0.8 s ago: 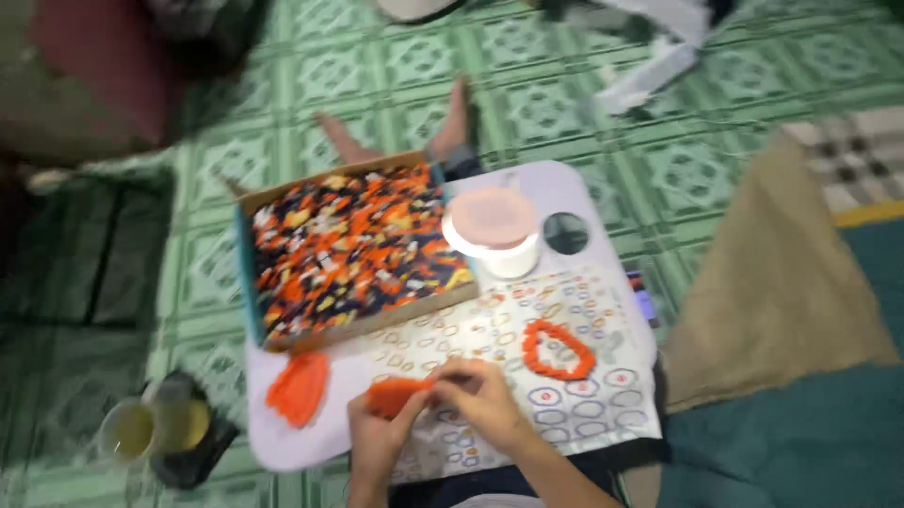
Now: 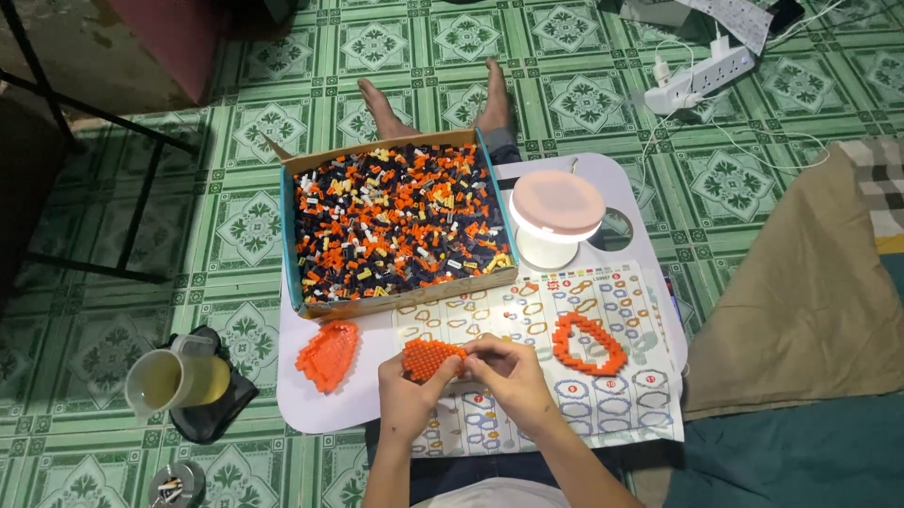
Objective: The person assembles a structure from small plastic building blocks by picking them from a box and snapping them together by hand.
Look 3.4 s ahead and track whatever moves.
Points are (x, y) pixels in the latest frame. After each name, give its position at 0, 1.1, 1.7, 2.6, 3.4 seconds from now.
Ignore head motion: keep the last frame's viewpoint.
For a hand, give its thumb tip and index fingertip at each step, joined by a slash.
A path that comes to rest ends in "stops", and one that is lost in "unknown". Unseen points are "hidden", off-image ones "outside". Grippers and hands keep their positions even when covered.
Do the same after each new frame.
orange studded block assembly: (432, 360) (443, 357) (441, 354) (445, 349) (434, 338)
left hand: (453, 364)/(447, 363) (455, 363)/(453, 363) (455, 359)/(453, 359) (459, 360)/(460, 356) (439, 344)/(430, 328)
right hand: (468, 368)/(462, 356) (472, 362)/(467, 351) (471, 357)/(467, 349) (475, 355)/(472, 348) (487, 350)/(475, 334)

